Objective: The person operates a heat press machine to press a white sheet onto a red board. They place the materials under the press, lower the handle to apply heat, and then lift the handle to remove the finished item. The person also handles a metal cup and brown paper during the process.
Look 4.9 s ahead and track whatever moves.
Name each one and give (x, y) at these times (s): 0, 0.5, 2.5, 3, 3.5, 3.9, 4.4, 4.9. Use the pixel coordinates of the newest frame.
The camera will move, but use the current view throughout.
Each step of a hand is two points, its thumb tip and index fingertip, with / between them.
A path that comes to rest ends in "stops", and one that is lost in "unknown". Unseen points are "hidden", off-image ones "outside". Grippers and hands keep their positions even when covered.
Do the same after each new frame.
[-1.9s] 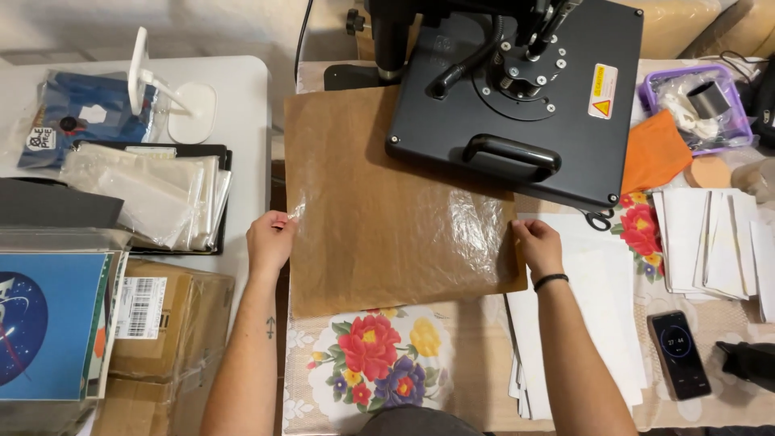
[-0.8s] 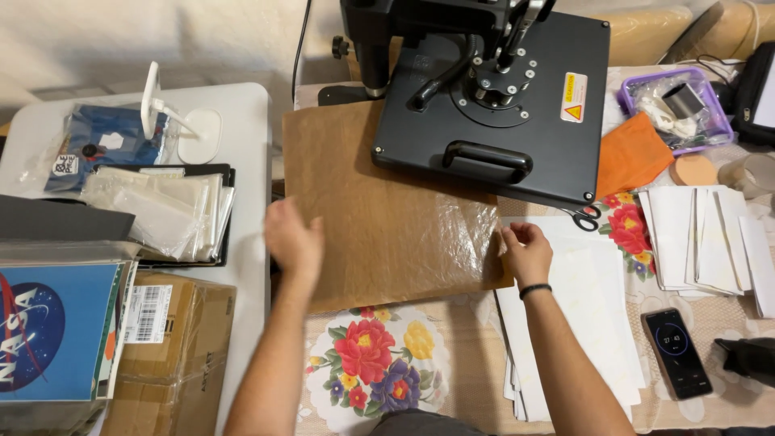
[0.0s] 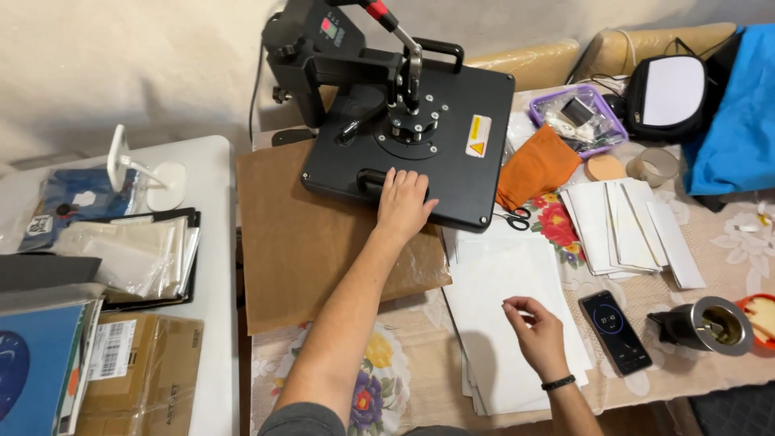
black swing-away heat press: (412, 136) (385, 190) (346, 209) (344, 210) (342, 215) (325, 215) stops
left hand: (436, 201)/(423, 191) (337, 235)/(330, 234) (231, 210)/(222, 189) (228, 214)/(226, 195) (230, 216)/(225, 197) (231, 216)/(227, 197) (236, 215)/(226, 195) (249, 207)/(237, 203)
right hand: (507, 306)/(505, 305) (465, 214)/(471, 199) unknown

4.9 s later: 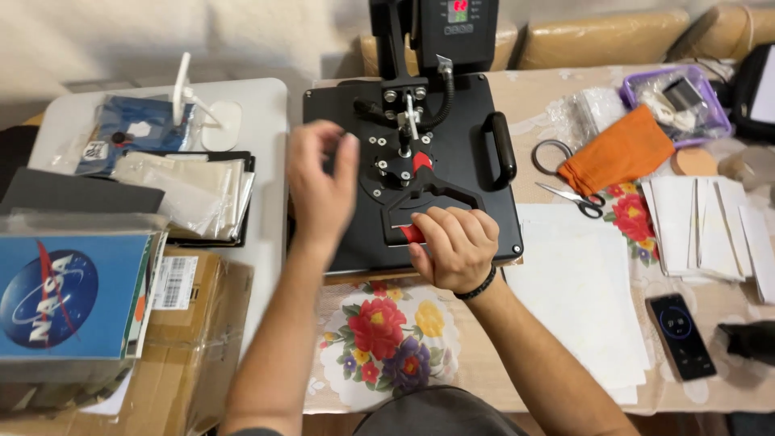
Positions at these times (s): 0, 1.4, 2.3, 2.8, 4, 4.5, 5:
black swing-away heat press: (409, 172) (414, 166) (422, 172) (435, 178) (442, 180) (422, 179) (410, 177)
metal mate cup with straw: (750, 342) (750, 342) (750, 342) (750, 342) outside (667, 369) (545, 428)
left hand: (356, 145)/(342, 139) (396, 226)/(381, 213) (460, 236)/(429, 231) (458, 235)/(431, 235) (462, 241)/(433, 242) (458, 238)/(437, 231) (451, 236)/(434, 230)
right hand: (408, 248)/(416, 216) (426, 211)/(404, 209) (444, 253)/(439, 222) outside outside outside outside/(632, 381)

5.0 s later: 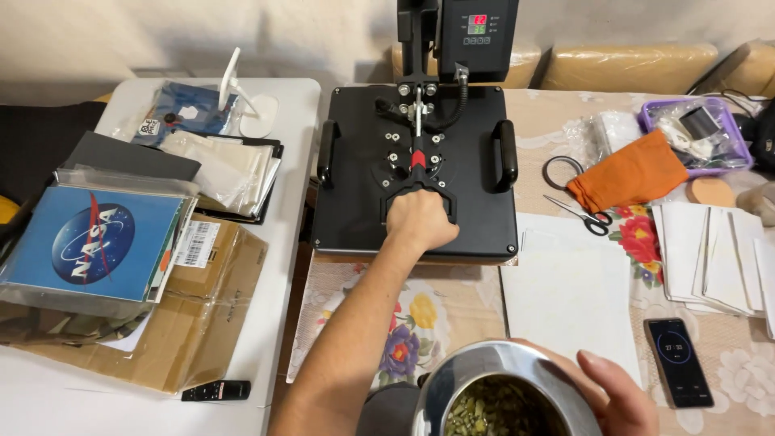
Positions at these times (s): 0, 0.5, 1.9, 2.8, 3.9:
metal mate cup with straw: (506, 402) (488, 409) (455, 333) (443, 333) (443, 333)
left hand: (447, 226)/(433, 219) (447, 226)/(434, 223) (447, 228)/(434, 224) (447, 229)/(433, 228) (431, 208)/(427, 192)
right hand: (573, 426)/(589, 360) outside/(570, 386) (440, 361)/(474, 309) (466, 359)/(492, 315) (393, 196)/(402, 199)

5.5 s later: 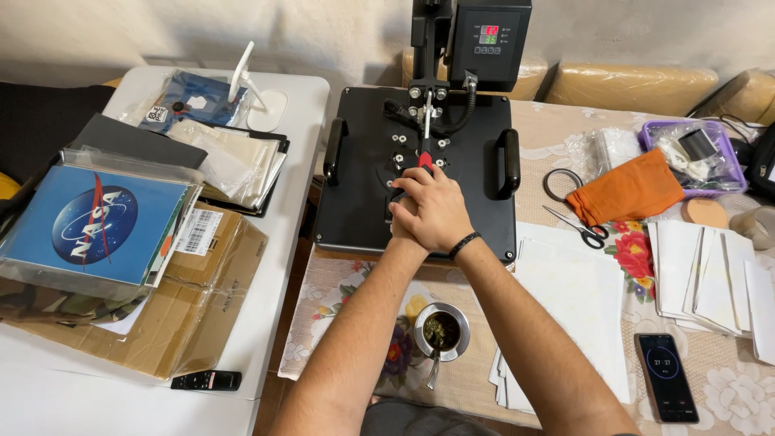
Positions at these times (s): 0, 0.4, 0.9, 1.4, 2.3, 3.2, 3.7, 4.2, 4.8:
left hand: (436, 203)/(433, 183) (436, 208)/(438, 188) (436, 209)/(437, 188) (432, 208)/(436, 186) (433, 206)/(434, 183) (434, 207)/(433, 183) (434, 206)/(433, 183) (432, 207)/(435, 184) (440, 218)/(437, 209)
right hand: (399, 192)/(409, 185) (397, 193)/(407, 183) (397, 194)/(407, 181) (395, 196)/(406, 180) (394, 197)/(407, 175) (394, 197)/(408, 169) (395, 197)/(408, 167) (394, 199)/(409, 165) (398, 195)/(433, 152)

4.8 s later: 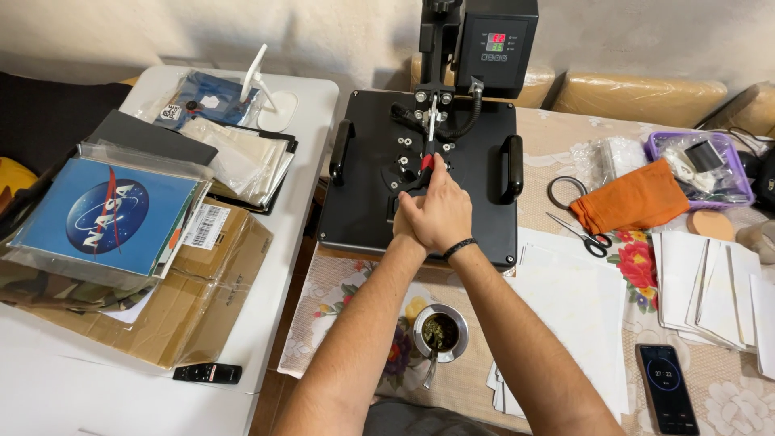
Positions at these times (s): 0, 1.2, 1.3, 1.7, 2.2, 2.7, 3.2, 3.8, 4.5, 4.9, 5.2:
metal mate cup with straw: (440, 333) (440, 333) (440, 333) (440, 333) (440, 333) (440, 333) (440, 333) (440, 333) (440, 333) (440, 337) (461, 345)
left hand: (442, 222)/(440, 213) (449, 231)/(443, 229) (448, 228)/(442, 226) (448, 237)/(434, 232) (447, 236)/(436, 235) (453, 240)/(440, 227) (452, 246)/(439, 223) (450, 253)/(436, 220) (453, 229)/(435, 221) stops
right hand: (401, 197)/(437, 156) (401, 192)/(438, 152) (397, 207)/(416, 165) unknown

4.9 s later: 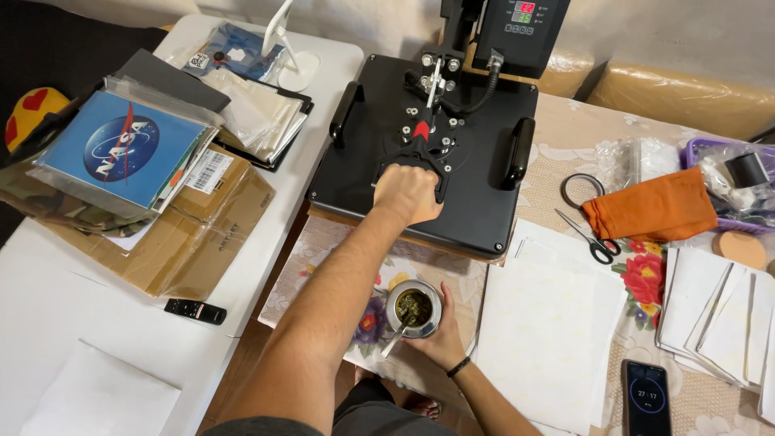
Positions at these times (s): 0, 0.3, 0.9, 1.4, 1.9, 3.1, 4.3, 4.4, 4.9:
metal mate cup with straw: (414, 309) (424, 315) (504, 388) (511, 388) (603, 420) outside hidden hidden hidden
left hand: (440, 201)/(425, 192) (440, 203)/(425, 193) (438, 203)/(421, 195) (439, 203)/(423, 195) (438, 204)/(421, 193) (435, 201)/(416, 192) (443, 200)/(433, 205) (444, 200)/(434, 206) (447, 196)/(440, 206)
right hand: (400, 338)/(443, 283) (415, 352)/(450, 276) (584, 421)/(560, 345) (599, 423)/(573, 349) (680, 433)/(677, 384) outside (409, 147)/(421, 159) stops

